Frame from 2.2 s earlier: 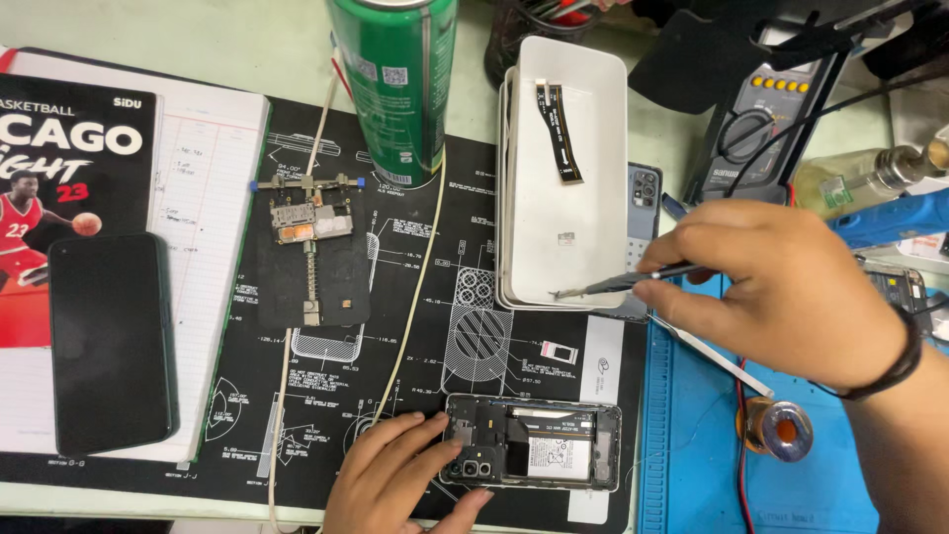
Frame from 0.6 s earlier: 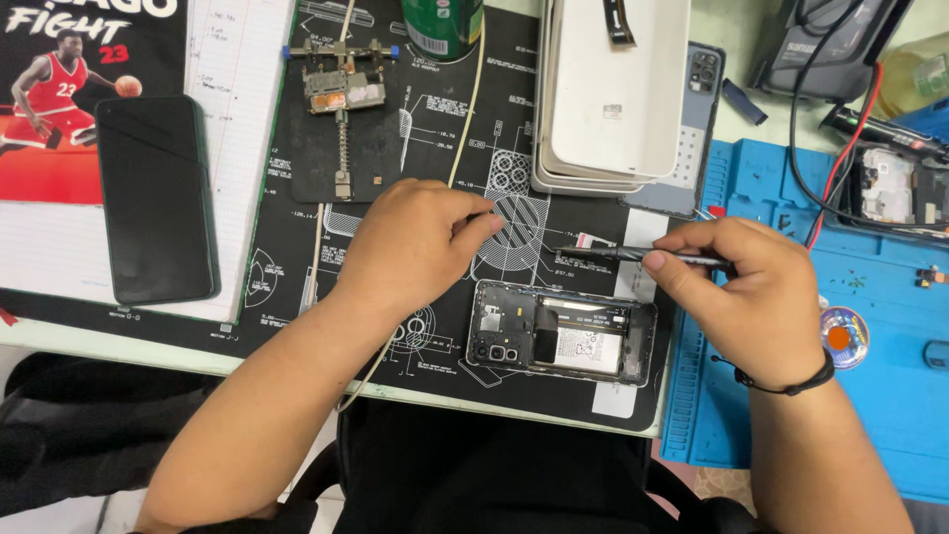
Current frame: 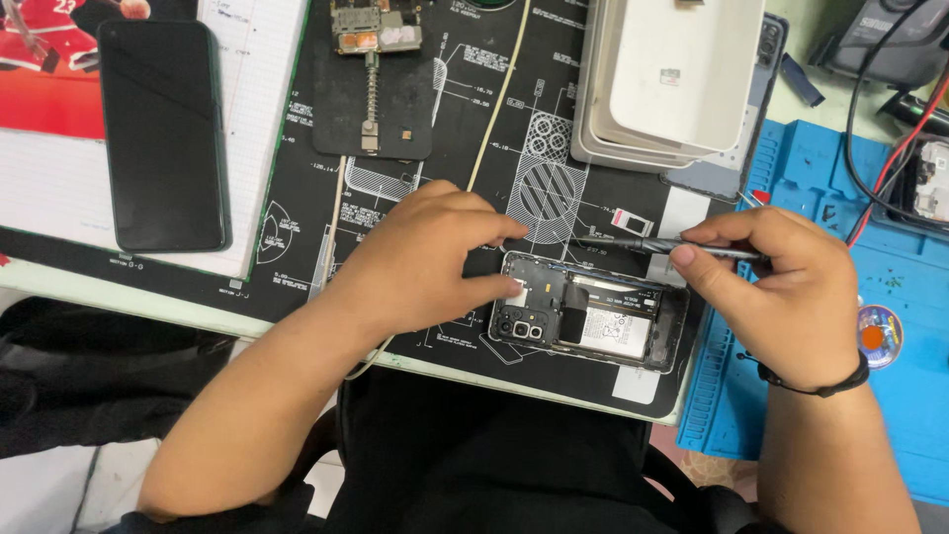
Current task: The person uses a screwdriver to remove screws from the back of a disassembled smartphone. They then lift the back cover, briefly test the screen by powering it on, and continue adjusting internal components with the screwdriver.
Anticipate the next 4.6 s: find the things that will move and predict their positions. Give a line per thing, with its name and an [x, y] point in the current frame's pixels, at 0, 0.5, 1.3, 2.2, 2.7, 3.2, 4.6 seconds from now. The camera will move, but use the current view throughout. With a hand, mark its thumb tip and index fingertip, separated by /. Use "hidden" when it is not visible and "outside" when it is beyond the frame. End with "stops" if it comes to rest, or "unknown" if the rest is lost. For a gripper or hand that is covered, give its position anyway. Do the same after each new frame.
dark precision screwdriver: [670, 246] [660, 246] [660, 240] [670, 261] [671, 262] [670, 265] [520, 247]
left hand: [517, 290]/[521, 235] [504, 243]/[500, 229] [509, 226]/[503, 169] [562, 261]/[546, 171] [571, 270]/[552, 177] [569, 273]/[559, 176] [490, 283]/[460, 173]
right hand: [680, 256]/[699, 240] [671, 255]/[687, 235] [667, 252]/[688, 232] [689, 269]/[707, 259] [696, 267]/[706, 260] [694, 271]/[703, 264] [526, 275]/[541, 236]

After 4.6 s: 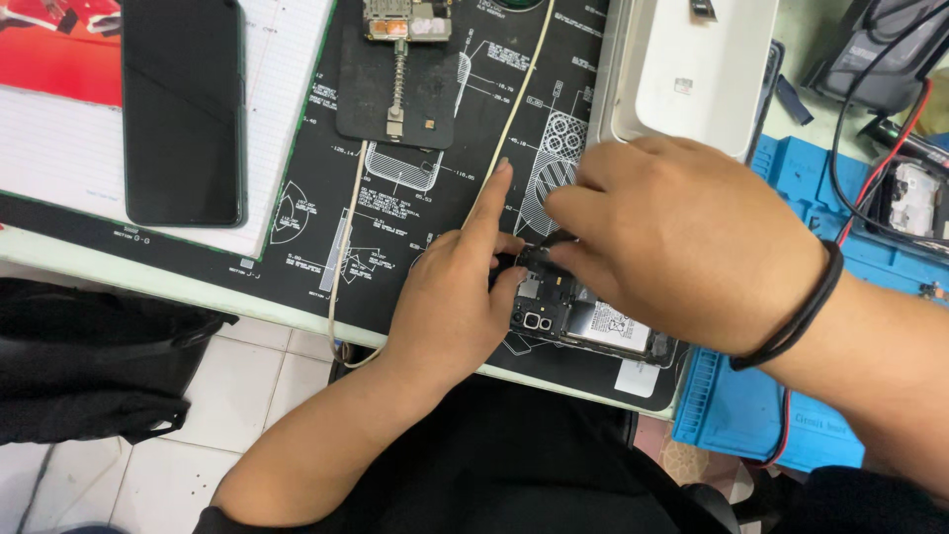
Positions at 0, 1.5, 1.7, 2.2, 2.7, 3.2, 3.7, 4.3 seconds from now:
dark precision screwdriver: [560, 237] hidden hidden [618, 242] [619, 241] [632, 236] [571, 265] [581, 252]
left hand: [516, 276]/[499, 165] [520, 277]/[493, 189] stops
right hand: [564, 264]/[583, 227] [587, 246]/[586, 220] [593, 249]/[564, 221] [611, 264]/[625, 233] [611, 260]/[627, 233] [614, 248]/[643, 230] [587, 275]/[606, 247] [588, 264]/[603, 232]

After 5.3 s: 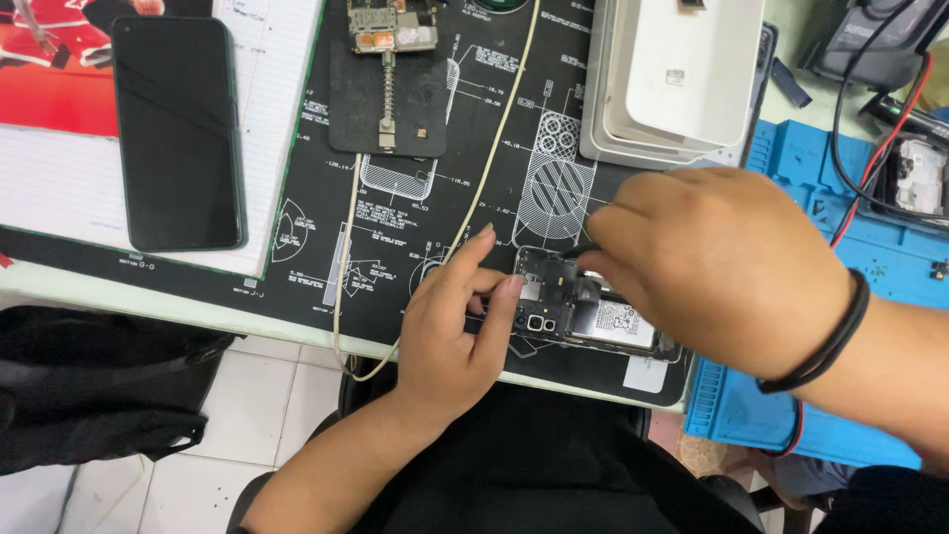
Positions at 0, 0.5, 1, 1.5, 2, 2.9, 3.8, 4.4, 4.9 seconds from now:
dark precision screwdriver: [581, 248] [617, 197] [677, 298] [727, 347] [759, 369] [796, 315] [759, 299] [744, 294] [725, 298]
left hand: [514, 286]/[493, 232] [512, 289]/[459, 216] [564, 348]/[481, 175] [622, 366]/[602, 232] [657, 379]/[662, 250] [685, 426]/[699, 313] [669, 440]/[695, 309] [647, 440]/[687, 301] [648, 438]/[684, 304]
right hand: [593, 274]/[626, 252] [620, 220]/[632, 190] [710, 304]/[702, 278] [743, 363]/[756, 343] [783, 387]/[794, 357] [800, 332]/[825, 314] [772, 315]/[783, 281] [757, 312]/[802, 298] [754, 312]/[817, 314]

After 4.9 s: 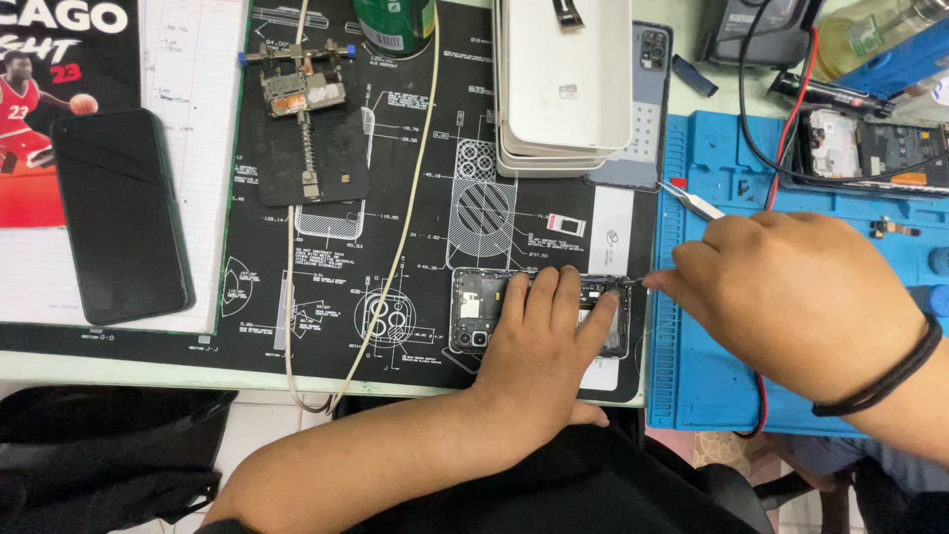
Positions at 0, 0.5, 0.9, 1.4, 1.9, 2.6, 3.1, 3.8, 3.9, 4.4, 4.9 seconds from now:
dark precision screwdriver: [642, 280] [648, 276] [634, 228] [504, 211] [607, 267] [633, 288] [650, 309] [701, 333] [699, 331] [671, 324] [690, 325]
left hand: [602, 428]/[610, 293] [600, 423]/[607, 289] [612, 425]/[607, 302] [389, 264]/[347, 208] [485, 315]/[418, 191] [519, 317]/[469, 230] [540, 336]/[508, 257] [584, 419]/[615, 347] [588, 420]/[617, 347] [584, 423]/[617, 356] [570, 432]/[617, 355]
right hand: [670, 290]/[724, 282] [670, 295]/[712, 278] [647, 246]/[655, 220] [506, 229]/[507, 208] [626, 284]/[620, 254] [651, 307]/[653, 277] [671, 305]/[672, 302] [718, 354]/[734, 337] [716, 354]/[724, 334] [689, 348]/[707, 332] [690, 359]/[688, 312]

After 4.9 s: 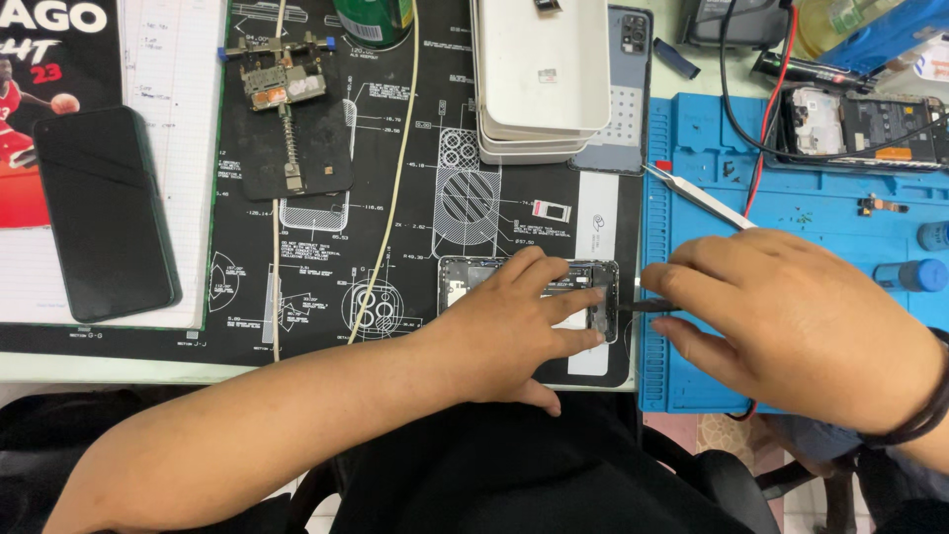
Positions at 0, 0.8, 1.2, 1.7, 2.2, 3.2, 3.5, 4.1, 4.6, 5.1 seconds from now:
dark precision screwdriver: [661, 306] [659, 303] [652, 294] [683, 101] [650, 114] [665, 177] [591, 220] [585, 221] [577, 216] [556, 212]
white rectangular plastic tray: [546, 47] [546, 47] [546, 47] [532, 10] [558, 10] [543, 28] [552, 58] stops
black flex ribbon cable: [547, 4] [547, 4] [547, 4] outside [523, 81] [510, 87] stops
left hand: [551, 417]/[595, 340] [548, 415]/[599, 338] [572, 412]/[597, 333] [501, 146]/[495, 132] [475, 188]/[503, 146] [482, 162]/[483, 114] [496, 269]/[497, 206] [480, 235]/[471, 222] [450, 194]/[445, 189] [452, 219]/[453, 192]
right hand: [662, 339]/[659, 293] [663, 326]/[674, 293] [667, 316]/[684, 296] [700, 117]/[718, 82] [673, 140]/[674, 102] [681, 192]/[690, 146] [606, 231]/[612, 210] [592, 226]/[601, 209] [581, 219]/[594, 205] [560, 223]/[569, 202]

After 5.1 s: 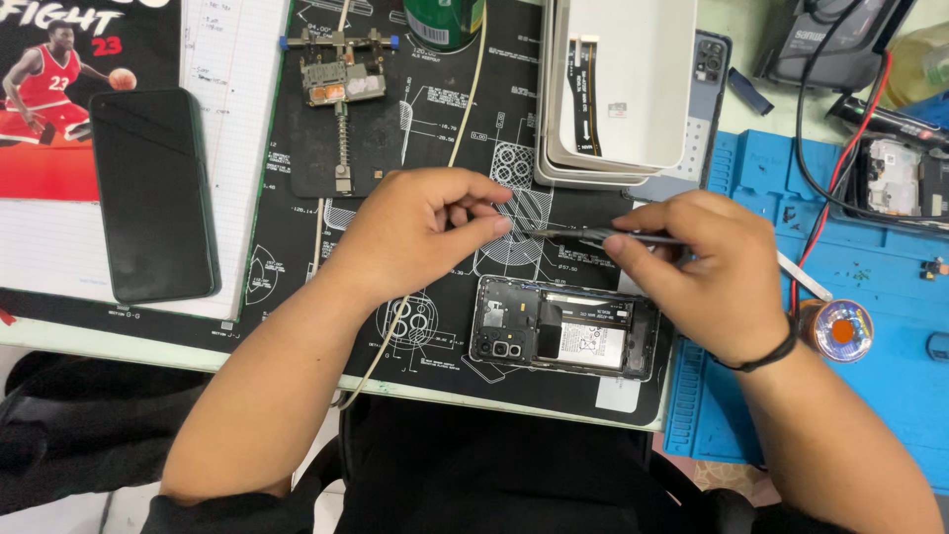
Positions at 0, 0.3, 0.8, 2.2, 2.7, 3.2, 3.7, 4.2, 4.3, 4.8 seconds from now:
dark precision screwdriver: [611, 236] [665, 246] [664, 256] [769, 300] [718, 368] [695, 362] [691, 356] stops
left hand: [501, 230]/[504, 201] [539, 273]/[554, 229] [548, 270]/[541, 256] [553, 304]/[562, 242] [547, 334]/[563, 271] [548, 338]/[564, 275] [552, 336]/[566, 275] [504, 180]/[504, 203] [500, 175]/[499, 202] [494, 179]/[497, 197]
right hand: [614, 247]/[626, 227] [679, 254]/[689, 233] [681, 268]/[690, 248] [778, 319]/[808, 287] [732, 393]/[747, 373] [714, 396]/[720, 376] [701, 383]/[695, 334] [690, 383]/[736, 365] [697, 387]/[733, 368] [688, 375]/[747, 368]

